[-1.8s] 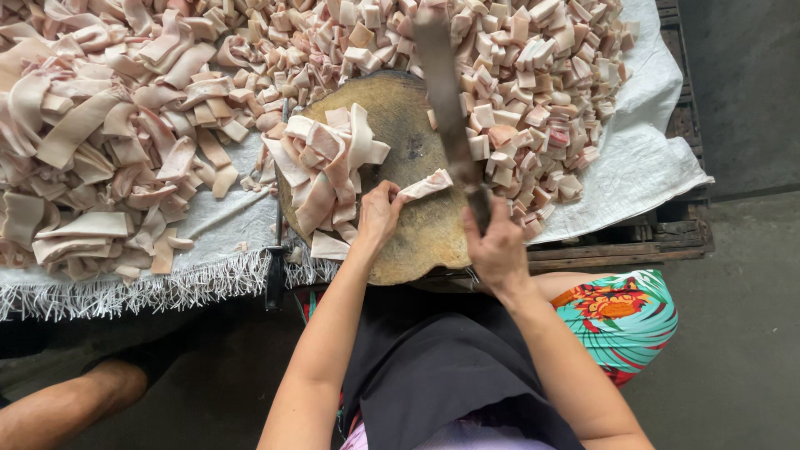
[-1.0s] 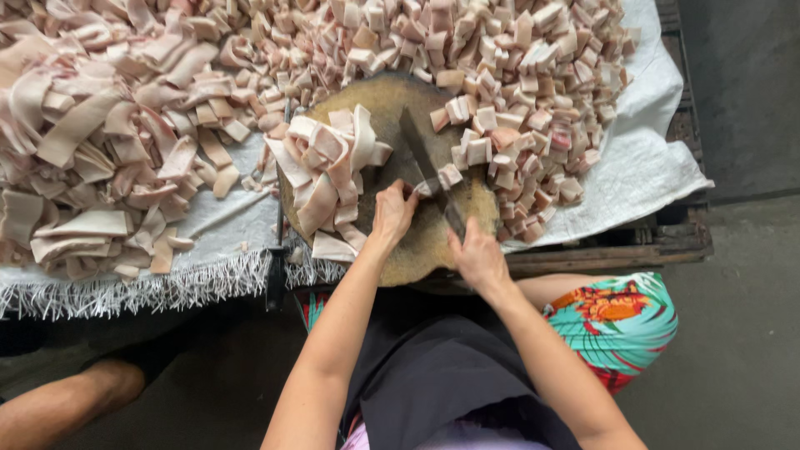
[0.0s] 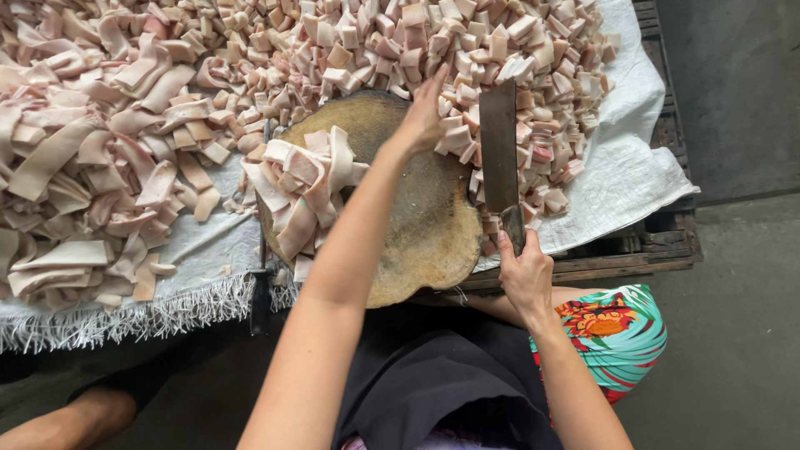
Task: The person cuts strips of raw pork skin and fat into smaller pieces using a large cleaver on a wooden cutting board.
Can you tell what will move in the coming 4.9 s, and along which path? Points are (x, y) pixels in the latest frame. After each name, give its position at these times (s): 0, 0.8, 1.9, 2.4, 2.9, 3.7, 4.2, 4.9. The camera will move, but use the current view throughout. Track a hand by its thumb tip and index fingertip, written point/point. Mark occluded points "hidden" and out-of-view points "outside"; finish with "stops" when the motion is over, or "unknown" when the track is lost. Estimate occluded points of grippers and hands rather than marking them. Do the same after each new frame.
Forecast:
large cleaver: (500, 160) (445, 182) (417, 178) (404, 189) (413, 144) (407, 229) (450, 187) (414, 178)
curved pale pork skin strip: (340, 156) (374, 148) (400, 207) (406, 205) (410, 200) hidden hidden hidden
pale pink pork skin strip: (292, 159) (292, 159) (292, 159) (292, 159) (292, 159) (285, 160) (379, 171) (410, 198)
left hand: (443, 130)/(447, 64) (366, 163)/(363, 154) (375, 212)/(375, 210) (383, 210)/(383, 209) (391, 203)/(392, 200) (293, 161)/(273, 150) (359, 162)/(360, 156) (385, 202)/(380, 198)
right hand: (499, 233)/(508, 240) (463, 247)/(477, 239) (439, 240)/(458, 237) (426, 247)/(446, 245) (437, 237)/(454, 234) (449, 286)/(464, 277) (472, 249)/(487, 245) (437, 239)/(459, 236)

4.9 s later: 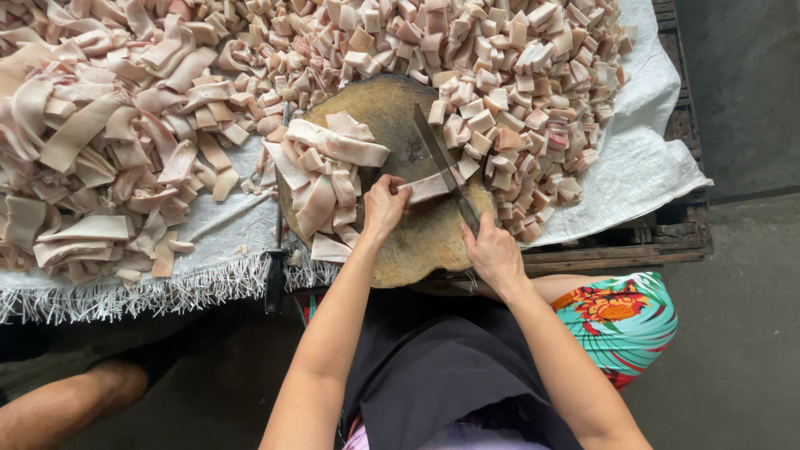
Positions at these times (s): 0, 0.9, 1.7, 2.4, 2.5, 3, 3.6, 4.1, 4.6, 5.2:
large cleaver: (441, 162) (451, 118) (443, 205) (476, 170) (476, 171) (473, 169) (478, 170) (476, 166) (475, 166) (444, 155)
long pink pork skin strip: hidden hidden hidden hidden hidden hidden (344, 187) (435, 182) (435, 182) (429, 189)
left hand: (409, 187)/(403, 183) (411, 189)/(410, 183) (316, 130)/(269, 84) (332, 170)/(310, 137) (323, 163)/(310, 143) (342, 196)/(338, 166) (335, 189)/(330, 174) (428, 189)/(418, 183) (408, 203)/(403, 176) (406, 193)/(398, 191)
right hand: (462, 223)/(483, 221) (476, 211)/(487, 206) (482, 270)/(492, 262) (493, 232)/(511, 231) (494, 234)/(511, 232) (493, 233)/(511, 230) (495, 233)/(513, 230) (493, 231)/(512, 228) (492, 229)/(509, 227) (469, 217)/(487, 215)

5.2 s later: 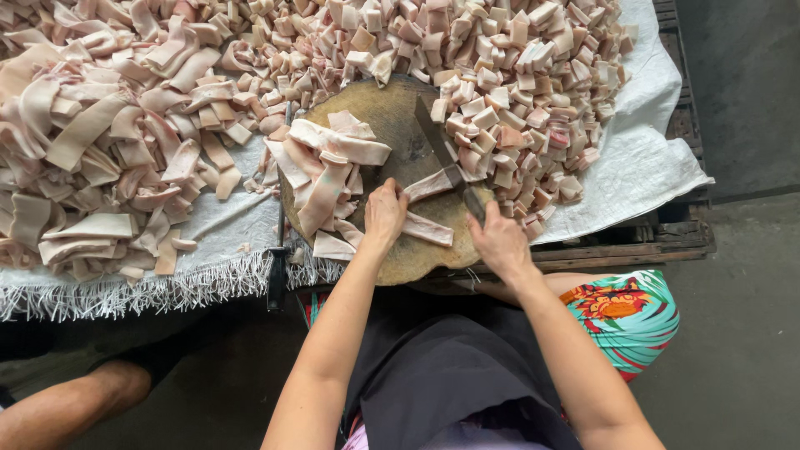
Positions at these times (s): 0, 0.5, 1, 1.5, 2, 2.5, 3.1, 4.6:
large cleaver: (444, 153) (429, 159) (431, 118) (478, 130) (452, 183) (471, 168) (469, 165) (468, 172)
flat pink pork skin strip: (426, 230) (426, 230) (426, 230) (426, 230) (431, 234) (414, 190) stops
left hand: (405, 191)/(398, 188) (406, 191)/(400, 187) (411, 186)/(408, 184) (422, 156)/(426, 136) (413, 219)/(409, 205) (392, 134)/(395, 127) (377, 71)/(380, 67) (258, 253)/(234, 243)
right hand: (468, 214)/(486, 213) (449, 216)/(469, 213) (452, 212)/(464, 201) (492, 214)/(502, 202) (486, 242)/(501, 241) (491, 230)/(508, 231) stops

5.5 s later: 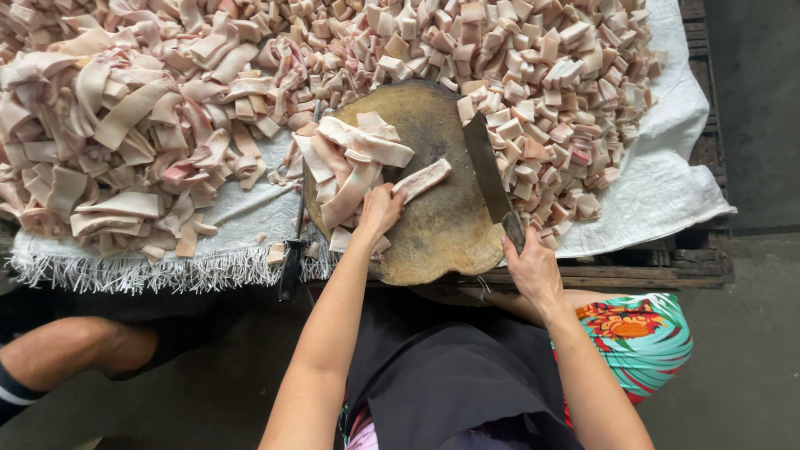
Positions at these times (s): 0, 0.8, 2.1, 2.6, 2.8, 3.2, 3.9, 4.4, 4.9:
large cleaver: (489, 175) (479, 135) (476, 107) (463, 151) (467, 175) (453, 206) (486, 170) (489, 171) (493, 128)
thick white pork fat strip: (368, 144) (368, 144) (368, 144) (368, 144) (368, 144) (373, 145) (371, 144) (440, 152) (431, 190)
left hand: (404, 191)/(398, 195) (408, 180)/(407, 172) (425, 177)/(424, 173) (420, 176)/(420, 168) (370, 151)/(371, 136) (380, 146)/(371, 132) (354, 155)/(355, 125) (431, 172)/(425, 161) (408, 198)/(390, 194)
right hand: (503, 237)/(520, 238) (494, 206)/(508, 209) (490, 208)/(507, 201) (481, 222)/(494, 225) (498, 249)/(508, 243) (490, 260)/(508, 258) (502, 234)/(517, 237) (502, 235)/(519, 237) (507, 221)/(520, 215)

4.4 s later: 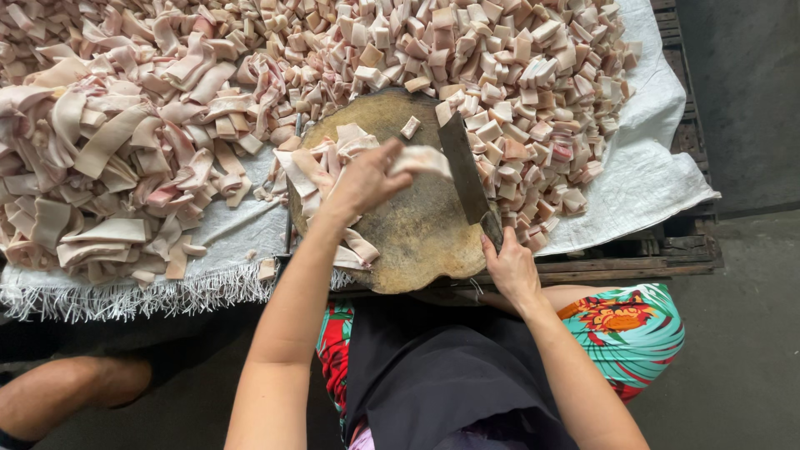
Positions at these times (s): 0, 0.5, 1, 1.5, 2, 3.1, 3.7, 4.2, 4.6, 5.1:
large cleaver: (466, 175) (463, 134) (448, 145) (434, 161) (423, 168) (463, 96) (465, 110) (441, 138) (421, 178) (424, 141)
thick white pork fat strip: (415, 160) (412, 197) (407, 201) (404, 203) (404, 198) hidden hidden hidden hidden hidden
left hand: (408, 180)/(402, 170) (390, 207)/(372, 204) (391, 206)/(378, 203) (394, 207)/(381, 206) (396, 202)/(389, 199) (384, 202)/(381, 191) (391, 195)/(387, 189) (393, 195)/(389, 188) (395, 191)/(390, 185) (405, 188)/(399, 184)
right hand: (484, 237)/(501, 237) (484, 224)/(497, 217) (474, 219)/(490, 222) (461, 223)/(479, 223) (453, 225)/(471, 228) (481, 189)/(498, 192) (480, 193)/(496, 194) (465, 208)/(483, 214) (444, 234)/(463, 229) (445, 218)/(462, 213)

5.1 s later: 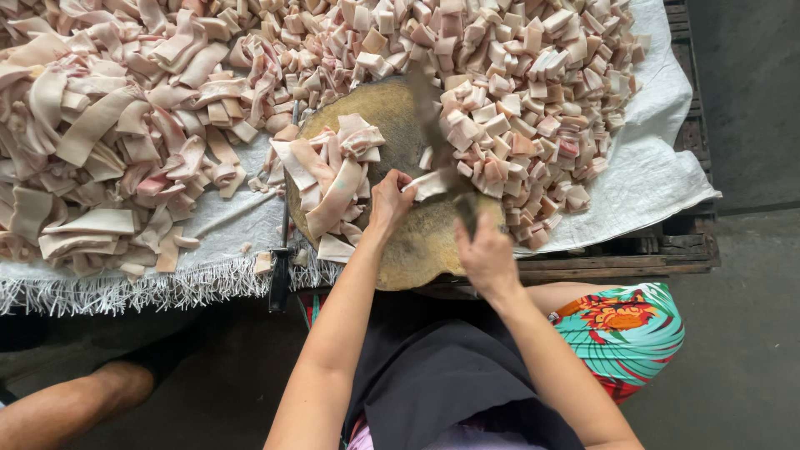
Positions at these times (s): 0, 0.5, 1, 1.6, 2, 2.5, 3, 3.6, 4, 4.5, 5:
large cleaver: (438, 140) (456, 116) (484, 146) (551, 131) (548, 44) (593, 99) (596, 124) (590, 114) (489, 162) (486, 168) (492, 169)
bunch of diced pork pieces: hidden (487, 141) (487, 141) (483, 63) outside outside (537, 26) (542, 9) (491, 6) stops
left hand: (412, 186)/(406, 182) (404, 190)/(399, 183) (423, 184)/(417, 180) (479, 103)/(512, 57) (458, 1)/outside (498, 60)/(476, 42) (564, 89)/(581, 20) (559, 10)/outside (444, 114)/(444, 88) (369, 43)/(382, 20) (361, 150)/(349, 137)
right hand: (457, 222)/(474, 217) (474, 228)/(486, 226) (494, 224)/(507, 229) (533, 194)/(543, 201) (536, 115)/(545, 123) (581, 176)/(588, 180) (576, 188)/(581, 200) (576, 184)/(577, 192) (504, 229)/(516, 222) (499, 234)/(517, 232) (506, 240)/(518, 237)

